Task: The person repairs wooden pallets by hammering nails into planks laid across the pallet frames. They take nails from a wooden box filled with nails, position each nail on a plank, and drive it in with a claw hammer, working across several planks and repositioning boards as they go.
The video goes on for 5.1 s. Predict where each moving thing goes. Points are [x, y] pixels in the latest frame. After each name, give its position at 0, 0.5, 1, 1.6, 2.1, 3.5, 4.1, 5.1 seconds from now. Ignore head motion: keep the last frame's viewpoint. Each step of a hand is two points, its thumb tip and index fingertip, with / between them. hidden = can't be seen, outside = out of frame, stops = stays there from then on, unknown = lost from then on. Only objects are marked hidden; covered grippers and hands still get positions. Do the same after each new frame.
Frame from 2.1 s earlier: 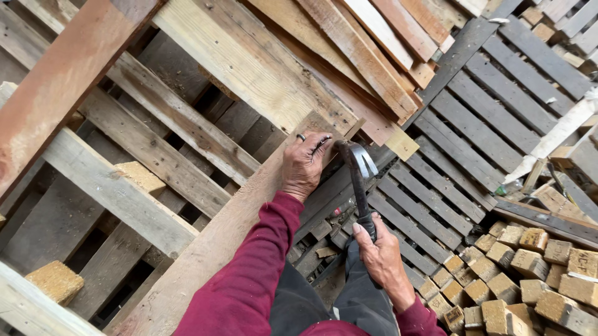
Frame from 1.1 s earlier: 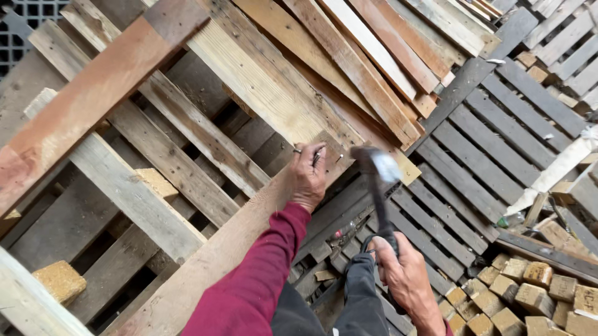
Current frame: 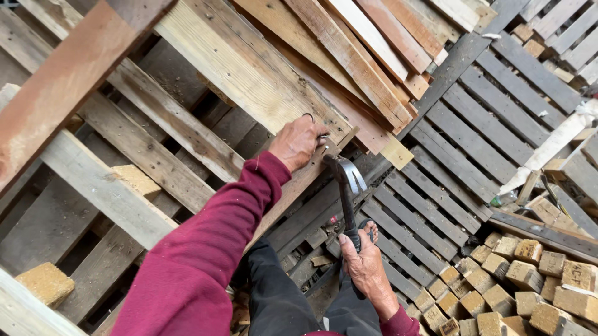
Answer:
claw hammer: [348, 207] [460, 210] [395, 226] [328, 232] [348, 211] [576, 215] [481, 233] [309, 193]
handful of nails: [320, 138] [289, 144] [294, 143] [291, 144] [288, 138] [284, 134] [285, 129] outside
left hand: [324, 141]/[328, 131] [299, 137]/[297, 143] [301, 140]/[299, 142] [301, 140]/[295, 144] [296, 135]/[292, 139] [290, 130]/[291, 135] [290, 126]/[292, 131] outside
right hand: [343, 239]/[347, 249] [420, 245]/[403, 248] [389, 252]/[364, 263] [331, 242]/[310, 258] [339, 234]/[328, 247] [595, 291]/[546, 272] [421, 224]/[407, 209] [318, 221]/[329, 230]

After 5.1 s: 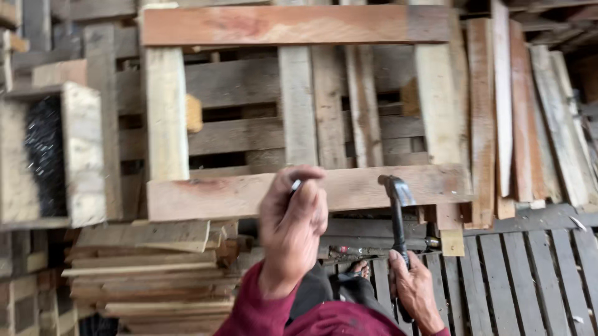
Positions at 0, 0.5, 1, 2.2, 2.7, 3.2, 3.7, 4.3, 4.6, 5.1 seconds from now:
claw hammer: [398, 229] [293, 161] [293, 135] [143, 144] [141, 149] [139, 160] [199, 167] [194, 164] [193, 163] [166, 156]
handful of nails: [295, 186] hidden hidden [151, 186] [176, 201] [165, 195] [141, 212] [142, 207] [149, 208] [155, 207]
right hand: [391, 252]/[390, 265] [293, 184]/[297, 194] [291, 157]/[299, 166] [165, 180]/[165, 169] [164, 183]/[165, 171] [159, 188]/[161, 178] [211, 180]/[226, 182] [202, 171]/[219, 176] [205, 176]/[222, 175] [175, 179]/[191, 177]

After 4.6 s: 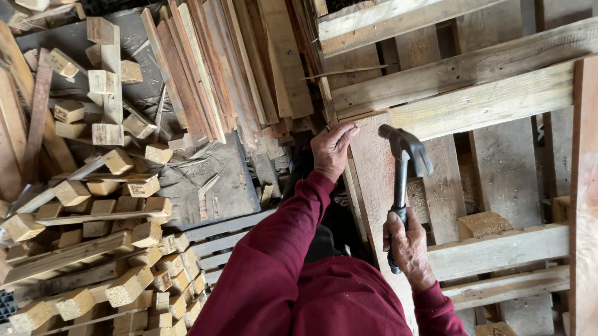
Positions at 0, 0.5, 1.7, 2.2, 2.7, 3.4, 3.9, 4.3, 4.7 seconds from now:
claw hammer: [400, 187] [424, 198] [430, 208] [414, 141] [406, 152] [414, 171] [400, 179] [490, 166] [427, 152]
handful of nails: [336, 136] [336, 136] [347, 166] [344, 166] [343, 165] [342, 161] hidden hidden hidden
left hand: [355, 131]/[355, 124] [354, 135]/[357, 125] [364, 155]/[348, 139] [363, 156]/[350, 142] [361, 156]/[350, 144] [360, 155]/[350, 143] [338, 137]/[345, 146] [327, 137]/[336, 143] [327, 135]/[337, 142]
right hand: [391, 213]/[390, 219] [403, 225]/[398, 220] [432, 226]/[411, 242] [420, 167]/[416, 183] [419, 165]/[420, 187] [410, 202]/[405, 207] [396, 202]/[398, 211] [460, 222]/[440, 207] [436, 184]/[425, 188]

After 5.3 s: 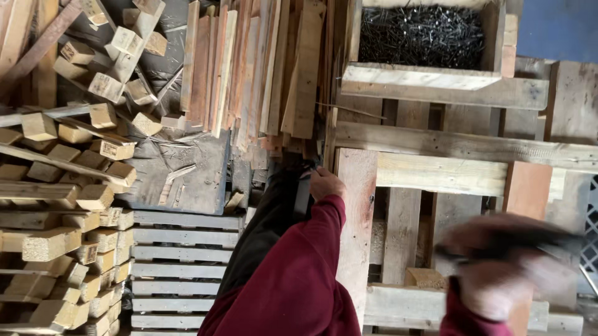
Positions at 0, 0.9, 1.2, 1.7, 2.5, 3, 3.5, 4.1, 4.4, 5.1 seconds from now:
claw hammer: [523, 241] [469, 179] [468, 241] [363, 237] outside outside [255, 284] [269, 272] [264, 283] [251, 292]
handful of nails: hidden hidden hidden hidden [367, 265] [330, 279] hidden hidden hidden hidden
left hand: [317, 161]/[323, 169] [317, 157]/[324, 166] [318, 163]/[324, 172] [318, 162]/[323, 171] [376, 269]/[380, 275] [346, 284]/[346, 285] [367, 299]/[359, 277] [357, 292]/[347, 282] [354, 289]/[344, 276] [358, 297]/[354, 276]
right hand: [492, 252]/[466, 232] [438, 224]/[427, 211] [417, 222]/[402, 211] [355, 262]/[351, 272] outside/[243, 334] outside/[228, 328] [229, 295]/[230, 303] [246, 281]/[245, 292] [238, 294]/[240, 302] [222, 310]/[226, 315]

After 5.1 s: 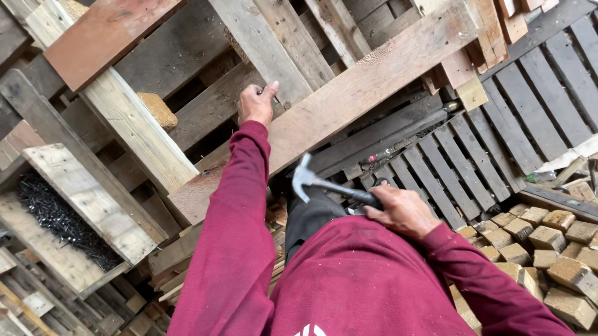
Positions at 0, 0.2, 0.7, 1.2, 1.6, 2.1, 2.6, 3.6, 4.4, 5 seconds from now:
claw hammer: [338, 189] [319, 193] [353, 185] [360, 109] [438, 45] [361, 145] [355, 146] [357, 149] [361, 151] [364, 154]
handful of nails: hidden [265, 94] [270, 92] [272, 93] [270, 93] [256, 106] [301, 126] [304, 131] [296, 123] [311, 119]
left hand: [276, 80]/[266, 95] [276, 82]/[270, 95] [283, 84]/[273, 91] [283, 86]/[275, 93] [281, 86]/[273, 93] [248, 90]/[249, 86] [299, 118]/[301, 109] [299, 111]/[308, 115] [298, 113]/[302, 113] [324, 116]/[322, 111]
right hand: [366, 208]/[372, 198] [353, 202]/[360, 189] [370, 212]/[375, 210] [368, 139]/[369, 153] [443, 78]/[462, 78] [367, 177]/[365, 187] [360, 171]/[362, 178] [362, 172]/[365, 183] [362, 181]/[364, 187] [366, 181]/[368, 192]

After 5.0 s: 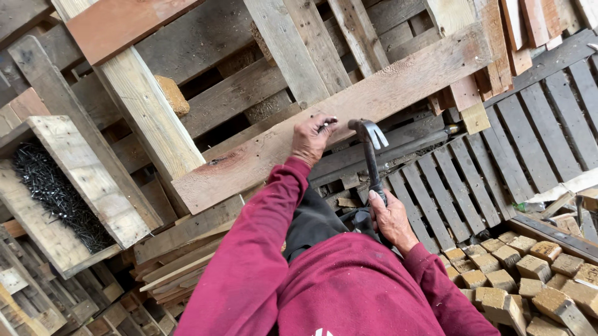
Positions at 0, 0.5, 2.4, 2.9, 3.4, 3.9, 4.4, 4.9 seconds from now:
claw hammer: [371, 165] [371, 165] [374, 156] [376, 149] [357, 114] [347, 27] outside outside
handful of nails: [323, 126] [325, 132] [284, 99] [287, 109] [284, 112] [273, 38] hidden hidden
reddish-brown plank with dark end: [131, 23] [131, 23] [131, 23] [131, 23] [131, 23] [131, 23] outside outside
left hand: [337, 124]/[335, 119] [341, 130]/[340, 122] [286, 89]/[290, 94] [286, 99]/[295, 100] [276, 98]/[285, 95] [256, 20]/[275, 30] outside outside
right hand: [371, 192]/[371, 203] [375, 197]/[371, 203] [382, 171]/[389, 180] [384, 167]/[385, 178] [370, 143]/[382, 140] [391, 40]/[390, 14] outside outside

